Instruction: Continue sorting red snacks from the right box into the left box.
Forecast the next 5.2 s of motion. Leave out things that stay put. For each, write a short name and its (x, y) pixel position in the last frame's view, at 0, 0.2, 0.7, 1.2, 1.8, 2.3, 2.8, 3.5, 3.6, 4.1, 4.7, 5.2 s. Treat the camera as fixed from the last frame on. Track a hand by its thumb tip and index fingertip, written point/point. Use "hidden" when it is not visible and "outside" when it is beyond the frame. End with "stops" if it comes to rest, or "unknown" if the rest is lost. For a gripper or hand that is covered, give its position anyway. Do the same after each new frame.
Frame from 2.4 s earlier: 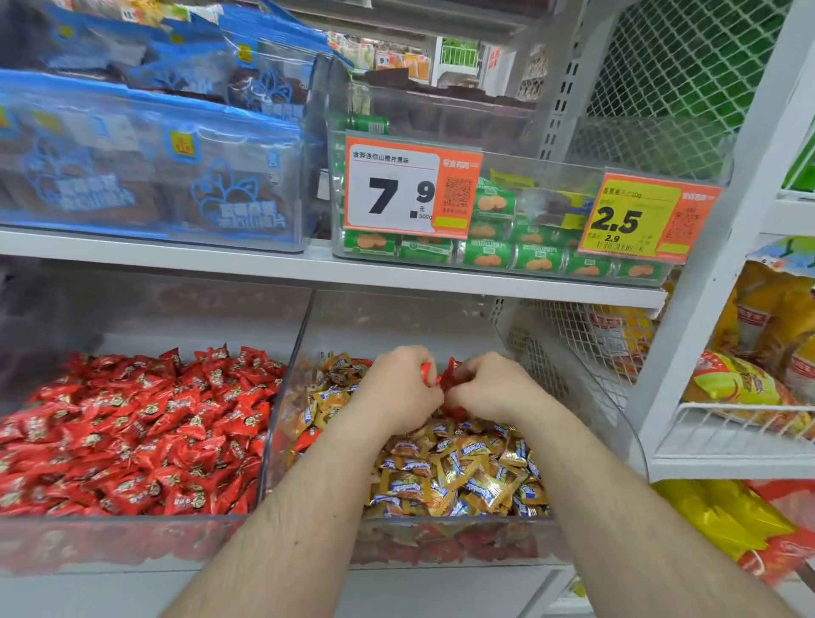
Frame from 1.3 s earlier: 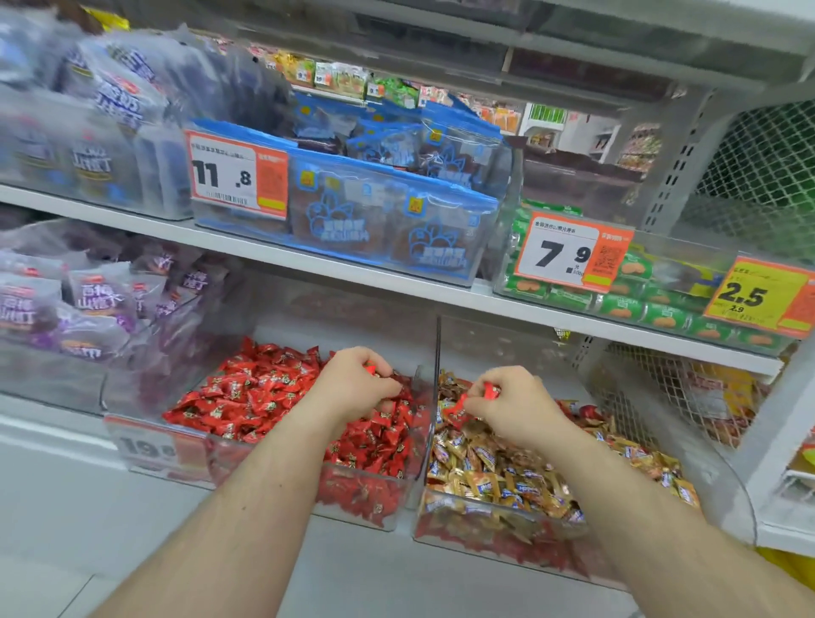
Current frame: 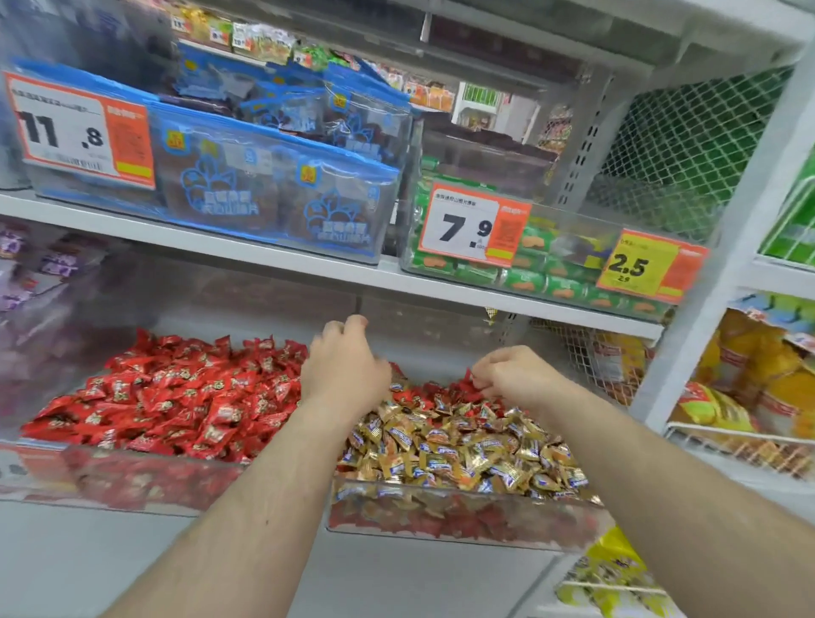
bunch of red wrapped candies: hidden hidden hidden hidden hidden (547, 419) (540, 427) (552, 406) (541, 399) (519, 411) (565, 402) (388, 375)
red wrapped candy: hidden hidden hidden hidden hidden hidden (424, 419) (422, 402) (421, 402) hidden hidden (318, 354)
left hand: (376, 356)/(363, 319) (366, 365)/(353, 320) (360, 369)/(355, 321) (364, 360)/(369, 315) (432, 402)/(450, 386) (436, 423)/(445, 393) (428, 426)/(440, 398) (424, 400)/(432, 395) (429, 406)/(434, 398) (426, 379)/(430, 402) (476, 387)/(468, 405) (317, 334)/(314, 356)
right hand: (481, 374)/(483, 388) (444, 367)/(440, 372) (403, 370)/(408, 385) (408, 395)/(417, 398) (484, 452)/(474, 417) (527, 420)/(545, 421) (513, 431)/(511, 411) (543, 410)/(540, 392) (533, 413)/(513, 386) (497, 414)/(507, 413) (556, 383)/(546, 401) (370, 360)/(377, 377)

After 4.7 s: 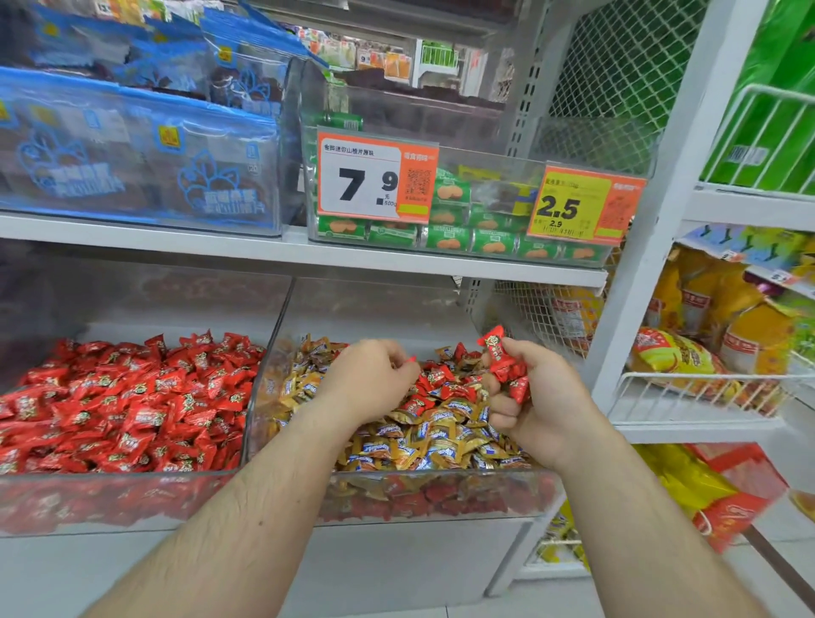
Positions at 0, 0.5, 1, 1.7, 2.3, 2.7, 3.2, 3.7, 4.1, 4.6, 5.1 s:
bunch of red wrapped candies: (504, 364) (291, 357) (152, 391) hidden hidden hidden hidden hidden hidden hidden hidden
red wrapped candy: hidden (220, 342) (107, 382) hidden hidden hidden hidden hidden hidden hidden hidden
bunch of red wrapped candies: hidden hidden hidden hidden hidden hidden hidden (374, 338) (383, 343) (396, 351) (156, 354)
bunch of red wrapped candies: hidden hidden hidden hidden hidden hidden hidden (470, 353) (443, 354) (457, 349) (228, 351)
left hand: (416, 360)/(409, 380) (217, 321)/(214, 346) (95, 382)/(119, 371) (325, 354)/(343, 354) (400, 389)/(390, 378) (393, 391)/(388, 378) (376, 359)/(388, 339) (383, 340)/(377, 351) (399, 352)/(396, 354) (405, 358)/(383, 359) (187, 351)/(157, 361)
right hand: (496, 346)/(484, 366) (271, 342)/(278, 360) (119, 357)/(119, 378) (400, 334)/(396, 344) (464, 391)/(445, 362) (459, 392)/(444, 372) (426, 402)/(389, 387) (461, 364)/(468, 356) (443, 368)/(434, 369) (444, 354)/(460, 370) (210, 361)/(218, 354)

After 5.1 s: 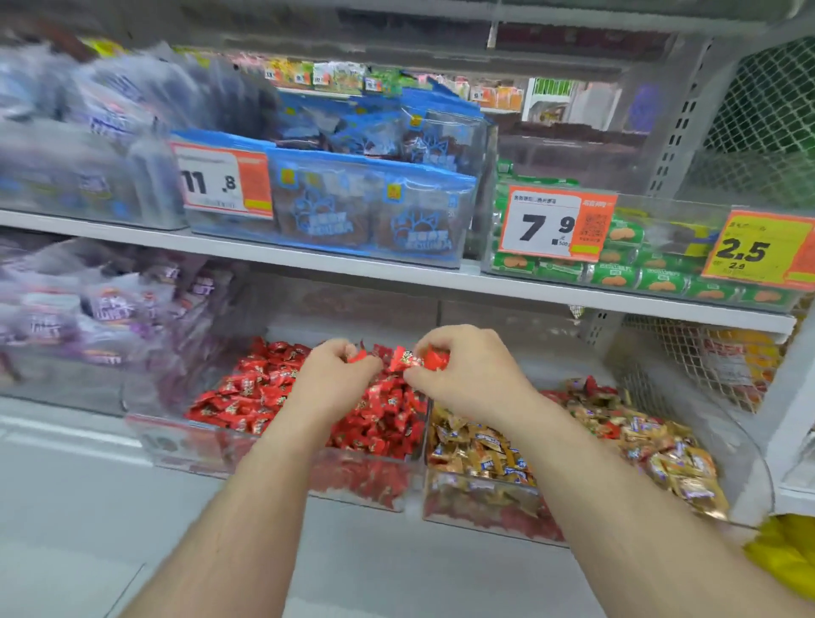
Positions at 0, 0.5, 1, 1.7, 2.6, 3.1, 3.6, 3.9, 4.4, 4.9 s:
bunch of red wrapped candies: (358, 357) (332, 381) hidden hidden hidden hidden hidden hidden hidden hidden
bunch of red wrapped candies: (418, 361) (364, 392) hidden hidden hidden hidden hidden hidden hidden hidden
bunch of red wrapped candies: hidden hidden hidden hidden hidden hidden hidden hidden (696, 416) (632, 424)
left hand: (377, 357)/(360, 363) (338, 393)/(337, 360) (443, 363)/(431, 331) (434, 377)/(426, 339) (501, 387)/(532, 382) (614, 458)/(588, 426) (528, 416)/(550, 398) (576, 432)/(582, 421) (575, 438)/(597, 423) (540, 373)/(553, 384)
right hand: (406, 368)/(408, 363) (353, 414)/(350, 382) (519, 364)/(507, 375) (477, 402)/(499, 406) (547, 430)/(540, 416) (600, 411)/(586, 414) (624, 444)/(610, 398) (645, 453)/(613, 405) (704, 417)/(695, 371) (630, 424)/(625, 420)

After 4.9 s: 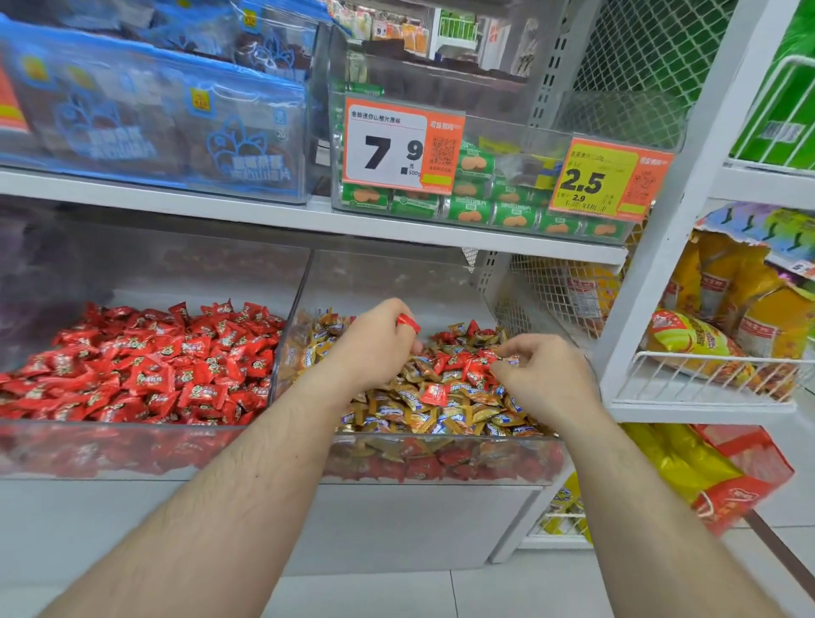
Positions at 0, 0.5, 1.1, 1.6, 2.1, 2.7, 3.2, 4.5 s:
bunch of red wrapped candies: (492, 361) (473, 369) (483, 350) (473, 311) (212, 318) hidden hidden hidden
bunch of red wrapped candies: (407, 324) (431, 384) (405, 337) (362, 311) (158, 305) hidden hidden hidden
left hand: (406, 319)/(418, 328) (455, 403)/(430, 378) (420, 352)/(411, 340) (376, 325)/(382, 308) (176, 319)/(172, 302) (238, 310)/(250, 277) (315, 329)/(271, 286) (399, 353)/(419, 346)
right hand: (490, 361)/(486, 357) (464, 381)/(470, 374) (482, 360)/(469, 336) (461, 305)/(466, 323) (187, 328)/(217, 337) (288, 322)/(273, 329) (360, 327)/(364, 330) (468, 392)/(458, 370)

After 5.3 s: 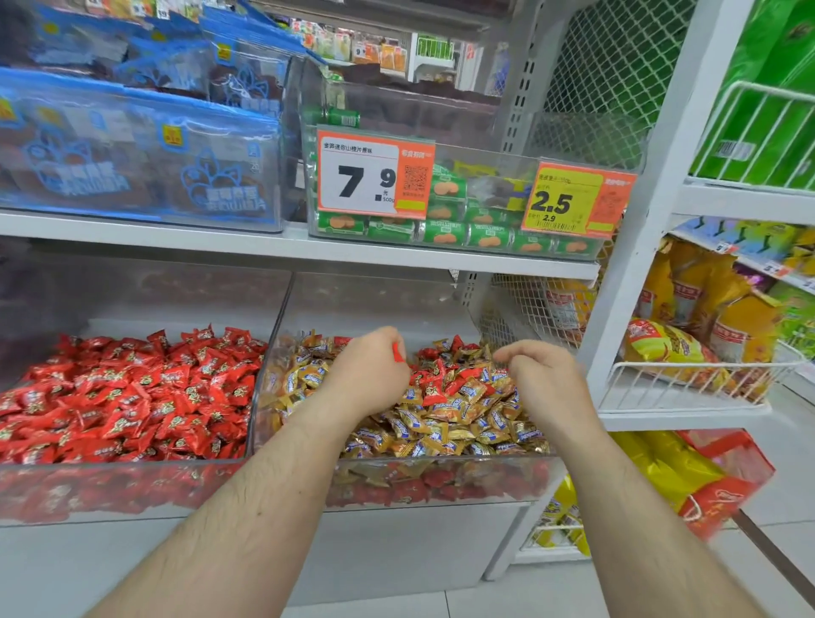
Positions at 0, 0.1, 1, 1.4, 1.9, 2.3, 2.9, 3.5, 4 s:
bunch of red wrapped candies: (399, 353) (418, 358) (363, 364) (407, 373) (406, 379) (327, 329) (131, 363) hidden hidden
bunch of red wrapped candies: hidden hidden (458, 387) (464, 383) (471, 378) (433, 353) (183, 363) hidden hidden
left hand: (392, 360)/(403, 362) (411, 367)/(420, 370) (347, 373)/(366, 376) (385, 380)/(404, 388) (404, 385)/(398, 383) (344, 342)/(316, 340) (129, 385)/(130, 370) (151, 436)/(207, 397) (256, 331)/(255, 306)
right hand: (515, 362)/(489, 357) (495, 366)/(472, 359) (444, 391)/(440, 391) (494, 347)/(505, 373) (461, 386)/(473, 377) (409, 356)/(418, 353) (166, 383)/(161, 368) (253, 353)/(239, 359) (330, 334)/(323, 351)

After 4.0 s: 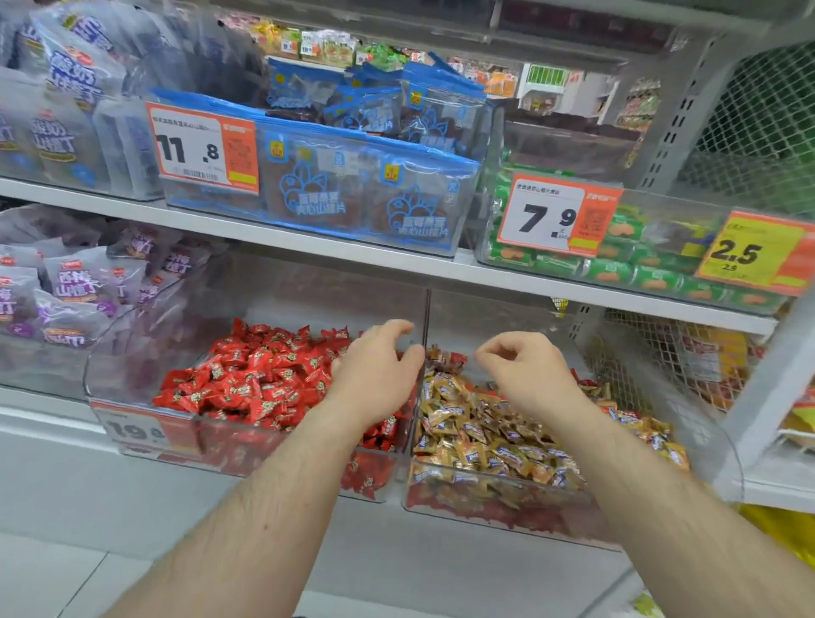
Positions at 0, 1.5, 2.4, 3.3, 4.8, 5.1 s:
bunch of red wrapped candies: hidden hidden (620, 438) (626, 455) (627, 397) (630, 396)
red wrapped candy: hidden hidden (549, 414) (570, 417) hidden hidden
left hand: (417, 341)/(412, 318) (428, 363)/(413, 318) (552, 410)/(551, 396) (572, 423)/(582, 419) (560, 403)/(512, 399) (544, 402)/(520, 399)
right hand: (481, 354)/(473, 368) (496, 400)/(502, 397) (594, 442)/(604, 429) (609, 459)/(626, 451) (631, 384)/(645, 397) (630, 385)/(639, 393)

